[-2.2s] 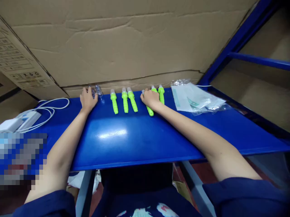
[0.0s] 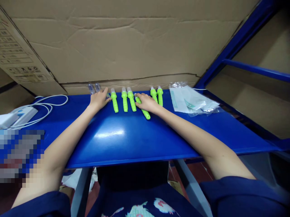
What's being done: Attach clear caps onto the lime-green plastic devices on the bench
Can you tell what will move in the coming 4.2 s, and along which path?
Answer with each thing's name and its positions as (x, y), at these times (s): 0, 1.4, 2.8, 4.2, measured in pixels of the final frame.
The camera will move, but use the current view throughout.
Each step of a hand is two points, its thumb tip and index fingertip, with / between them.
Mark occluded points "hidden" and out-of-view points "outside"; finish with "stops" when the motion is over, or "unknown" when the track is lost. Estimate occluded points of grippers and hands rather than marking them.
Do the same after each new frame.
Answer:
lime-green plastic device: (143, 108) (142, 107) (135, 99) (134, 97)
clear plastic cap: (108, 95) (112, 93) (113, 89) (120, 94)
left hand: (111, 99)/(107, 91) (115, 95)/(110, 87) (120, 88)/(115, 88) (129, 99)/(122, 93)
right hand: (136, 103)/(135, 95) (135, 101)/(135, 95) (133, 103)/(127, 97) (131, 102)/(132, 93)

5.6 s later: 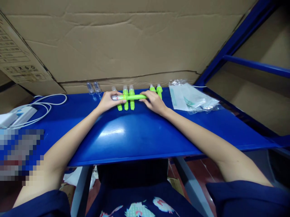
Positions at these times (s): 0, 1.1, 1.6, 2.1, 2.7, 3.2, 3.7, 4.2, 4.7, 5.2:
lime-green plastic device: (132, 98) (133, 100) (136, 102) (135, 96) (134, 98) (135, 100) (134, 98) (135, 98) (135, 98) (137, 102)
clear plastic cap: (116, 98) (119, 101) (123, 103) (119, 99) (119, 101) (120, 101) (119, 101) (120, 101) (119, 100) (121, 103)
left hand: (127, 101)/(124, 96) (129, 104)/(125, 98) (131, 107)/(127, 98) (129, 101)/(124, 96) (128, 104)/(124, 96) (129, 105)/(125, 97) (129, 105)/(127, 97) (130, 104)/(127, 99) (130, 105)/(126, 97) (129, 108)/(129, 97)
right hand: (140, 99)/(138, 96) (142, 100)/(143, 100) (141, 93)/(149, 105) (145, 97)/(146, 90) (147, 95)/(144, 96) (143, 90)/(147, 102) (141, 93)/(146, 96) (143, 99)/(137, 95) (142, 99)/(138, 96) (140, 99)/(142, 107)

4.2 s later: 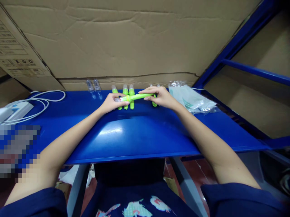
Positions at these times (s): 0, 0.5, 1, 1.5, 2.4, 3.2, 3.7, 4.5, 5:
left hand: (129, 104)/(127, 98) (129, 105)/(126, 96) (129, 107)/(129, 97) (126, 100)/(125, 92) (127, 101)/(124, 93) (127, 104)/(126, 95) (127, 100)/(125, 93) stops
right hand: (143, 99)/(137, 94) (142, 99)/(138, 96) (140, 98)/(142, 106) (144, 94)/(144, 90) (143, 88)/(147, 93) (146, 96)/(151, 99) (145, 93)/(144, 88) (146, 99)/(145, 98) (145, 98)/(145, 98)

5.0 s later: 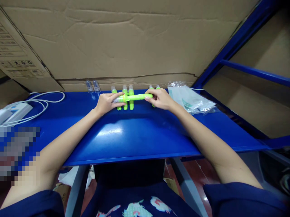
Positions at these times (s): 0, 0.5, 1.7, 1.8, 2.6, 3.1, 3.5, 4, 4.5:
lime-green plastic device: (134, 97) (133, 98) (133, 92) (134, 92) (143, 92) (141, 98) (138, 98) stops
clear plastic cap: (117, 99) (118, 100) (119, 89) (120, 88) (137, 84) (135, 90) stops
left hand: (125, 105)/(123, 94) (126, 105)/(123, 95) (125, 99)/(125, 84) (123, 98)/(125, 84) (119, 99)/(125, 90) (120, 99)/(124, 93) (109, 91)/(108, 80) (99, 88)/(95, 80) (97, 90)/(92, 83)
right hand: (145, 99)/(145, 99) (144, 100)/(144, 100) (145, 97)/(146, 93) (145, 97)/(145, 93) (145, 97)/(148, 100) (140, 102)/(144, 106) (137, 104)/(141, 98) (135, 112)/(137, 101) (135, 110)/(137, 100)

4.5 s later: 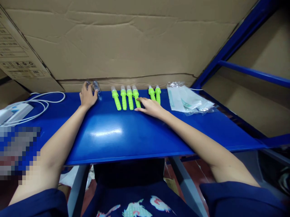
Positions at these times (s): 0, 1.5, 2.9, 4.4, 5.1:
lime-green plastic device: (152, 94) (151, 98) (147, 103) (148, 92) (138, 99)
clear plastic cap: (89, 86) (89, 86) (89, 87) (96, 85) (118, 91)
left hand: (97, 91)/(93, 84) (95, 92)/(92, 89) (93, 93)/(93, 90) (104, 83)/(97, 84) (123, 90)/(119, 90)
right hand: (135, 110)/(137, 100) (148, 98)/(153, 99) (143, 100)/(145, 95) (148, 96)/(147, 90) (140, 101)/(135, 95)

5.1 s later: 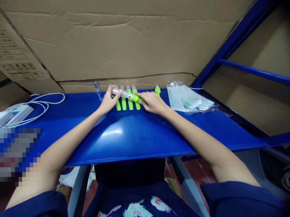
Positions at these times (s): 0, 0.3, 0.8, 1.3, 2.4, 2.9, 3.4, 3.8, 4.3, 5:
lime-green plastic device: (136, 99) (138, 98) (136, 98) (138, 100) (132, 96) (133, 99) (135, 102) (131, 94) (134, 97) (133, 98)
clear plastic cap: (117, 92) (123, 96) (123, 100) (129, 101) (117, 98) (121, 98) (121, 100) (116, 96) (119, 99) (120, 99)
left hand: (122, 91)/(118, 90) (130, 99)/(125, 94) (129, 103)/(128, 97) (128, 104)/(131, 97) (125, 101)/(124, 93) (127, 102)/(124, 93) (128, 106)/(126, 96) (122, 99)/(120, 93) (126, 102)/(122, 94) (126, 102)/(122, 94)
right hand: (140, 101)/(135, 95) (140, 101)/(136, 91) (141, 100)/(135, 93) (141, 101)/(136, 98) (143, 97)/(140, 93) (140, 99)/(143, 103) (140, 96)/(144, 107) (139, 96)/(141, 91) (141, 93)/(146, 98) (138, 97)/(140, 98)

